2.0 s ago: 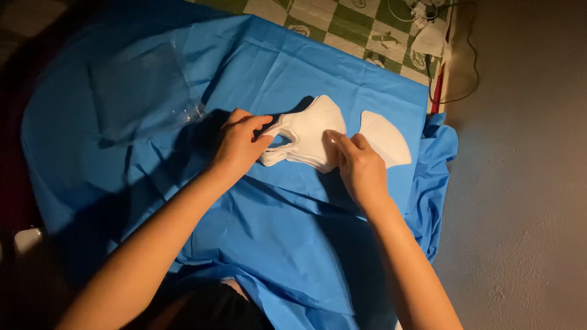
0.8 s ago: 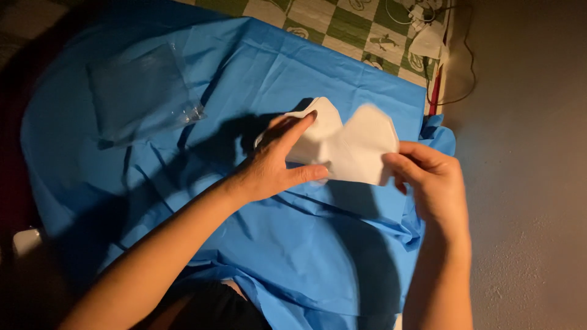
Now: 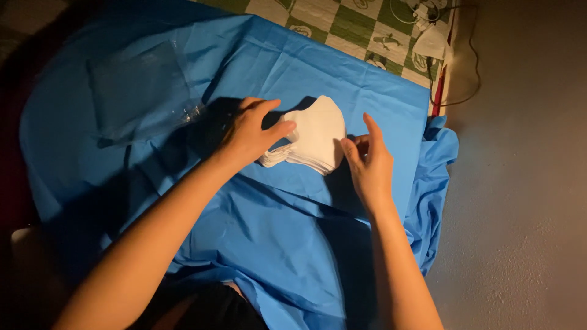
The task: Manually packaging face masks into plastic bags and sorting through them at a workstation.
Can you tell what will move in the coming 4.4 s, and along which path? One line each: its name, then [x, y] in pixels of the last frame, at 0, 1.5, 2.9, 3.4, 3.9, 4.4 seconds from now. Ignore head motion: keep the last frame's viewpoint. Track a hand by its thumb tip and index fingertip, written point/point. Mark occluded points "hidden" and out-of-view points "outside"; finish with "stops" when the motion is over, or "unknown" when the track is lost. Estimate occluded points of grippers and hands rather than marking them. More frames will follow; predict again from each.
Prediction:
stack of white face masks: [310, 139] [335, 147] [336, 158] [330, 161] [351, 170] [359, 180]
clear plastic bag: [144, 92] [144, 92] [144, 92] [141, 77] [276, 105] [293, 122]
left hand: [293, 125]/[275, 103] [325, 165]/[325, 126] [300, 165]/[291, 145] [162, 128]/[150, 100] [301, 147]/[296, 147] [294, 169]/[304, 129]
right hand: [344, 139]/[365, 117] [334, 169]/[364, 131] [350, 162]/[364, 137] [346, 162]/[350, 146] [371, 175]/[376, 154] [381, 185]/[386, 165]

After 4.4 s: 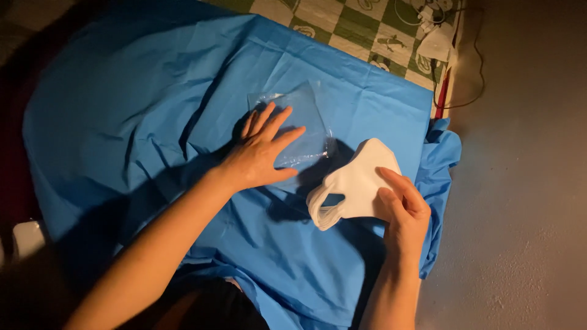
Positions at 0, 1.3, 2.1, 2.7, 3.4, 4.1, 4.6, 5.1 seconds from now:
stack of white face masks: [358, 184] [301, 185] [303, 171] [299, 166] [297, 148] [311, 129] [308, 107] [307, 103]
clear plastic bag: [292, 124] [295, 112] [309, 112] [305, 109] [306, 109] [309, 106] [302, 101] [298, 103]
left hand: [292, 172]/[303, 131] [287, 133]/[292, 119] [294, 147]/[257, 108] [305, 147]/[293, 138] [282, 127]/[285, 136] [279, 142]/[286, 138] [284, 143]/[286, 134] [278, 152]/[278, 112]
right hand: [380, 190]/[385, 170] [321, 182]/[311, 166] [324, 165]/[332, 148] [308, 207]/[316, 150] [326, 163]/[312, 131] [337, 144]/[300, 119] [321, 132]/[293, 101] [318, 133]/[290, 99]

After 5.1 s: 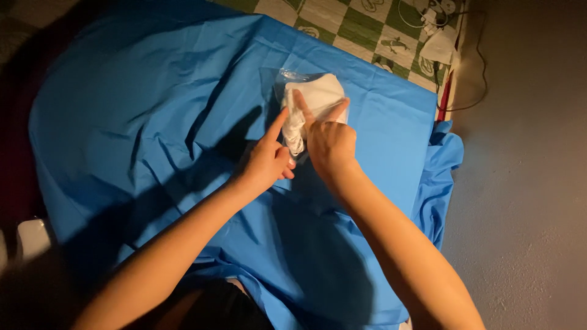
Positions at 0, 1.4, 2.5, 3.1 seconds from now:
stack of white face masks: [314, 104] [317, 109] [317, 130] [313, 135]
clear plastic bag: [307, 103] [306, 113] [309, 141] [306, 137]
left hand: [285, 151]/[285, 112] [306, 149]/[316, 106] [298, 170]/[303, 146] [290, 167]/[295, 159]
right hand: [324, 133]/[297, 99] [322, 161]/[319, 133] [331, 201]/[330, 173] [330, 166]/[334, 167]

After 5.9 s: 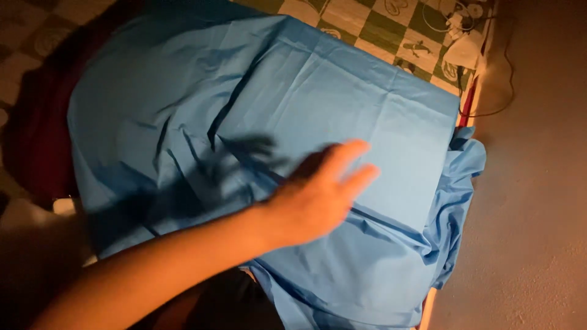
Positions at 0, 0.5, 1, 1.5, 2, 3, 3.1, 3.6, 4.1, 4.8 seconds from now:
clear plastic bag: hidden hidden hidden hidden hidden [407, 179] [394, 178] [360, 157] [364, 126] [372, 121]
stack of white face masks: hidden hidden hidden hidden hidden [398, 188] [388, 186] [375, 147] [382, 121] [378, 126]
left hand: [343, 184]/[368, 168] [363, 243]/[393, 227] [346, 252]/[349, 248] [331, 249]/[342, 249] [334, 251]/[340, 252] [362, 222]/[331, 204] [341, 197]/[319, 198] [357, 138]/[358, 133] [358, 98]/[357, 90] [371, 101]/[369, 84]

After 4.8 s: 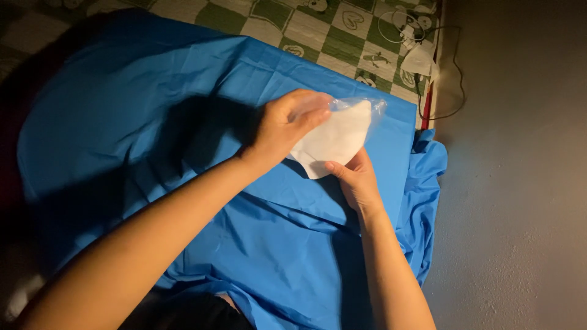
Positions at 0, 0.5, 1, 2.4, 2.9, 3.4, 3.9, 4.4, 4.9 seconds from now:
clear plastic bag: [335, 131] [325, 125] [281, 67] [209, 102] stops
stack of white face masks: [331, 138] [316, 135] [305, 137] [373, 162] stops
white face mask: hidden hidden hidden [326, 136] [302, 155] stops
left hand: [331, 113]/[328, 97] [306, 100]/[306, 99] [237, 33]/[238, 24] [279, 156]/[274, 136] [257, 147]/[266, 134] [255, 149]/[253, 134] [277, 163]/[280, 141] [269, 155]/[269, 138] [270, 157]/[273, 142]
right hand: [324, 164]/[342, 130] [313, 168]/[330, 132] [335, 164]/[347, 127] [350, 141]/[352, 135] [329, 170]/[331, 148] [321, 170]/[320, 158] [394, 164]/[417, 142] [389, 170]/[415, 144] [389, 169]/[414, 140]

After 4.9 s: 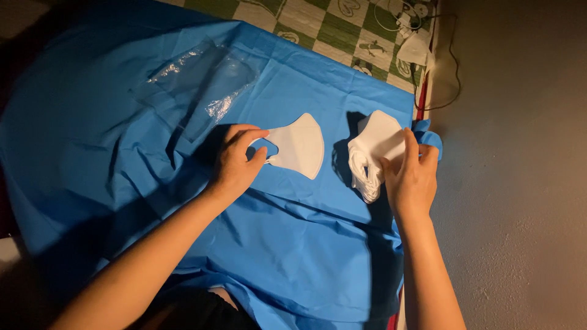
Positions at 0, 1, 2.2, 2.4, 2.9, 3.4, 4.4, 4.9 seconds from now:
white face mask: [385, 138] [383, 137] [297, 142] [297, 142] [298, 144] [298, 144] [298, 144] hidden
white face mask: hidden hidden hidden hidden hidden [385, 137] [377, 135] [307, 135]
left hand: [263, 149]/[267, 133] [264, 150]/[267, 134] [255, 143]/[259, 130] [255, 143]/[257, 130] [259, 139]/[255, 126] [258, 138]/[255, 126] [261, 135]/[260, 122] [265, 141]/[266, 117]
right hand: [384, 160]/[411, 131] [390, 161]/[402, 142] [319, 158]/[314, 148] [320, 159]/[314, 148] [397, 151]/[418, 129] [389, 157]/[409, 135] [404, 145]/[405, 143] [329, 155]/[340, 129]

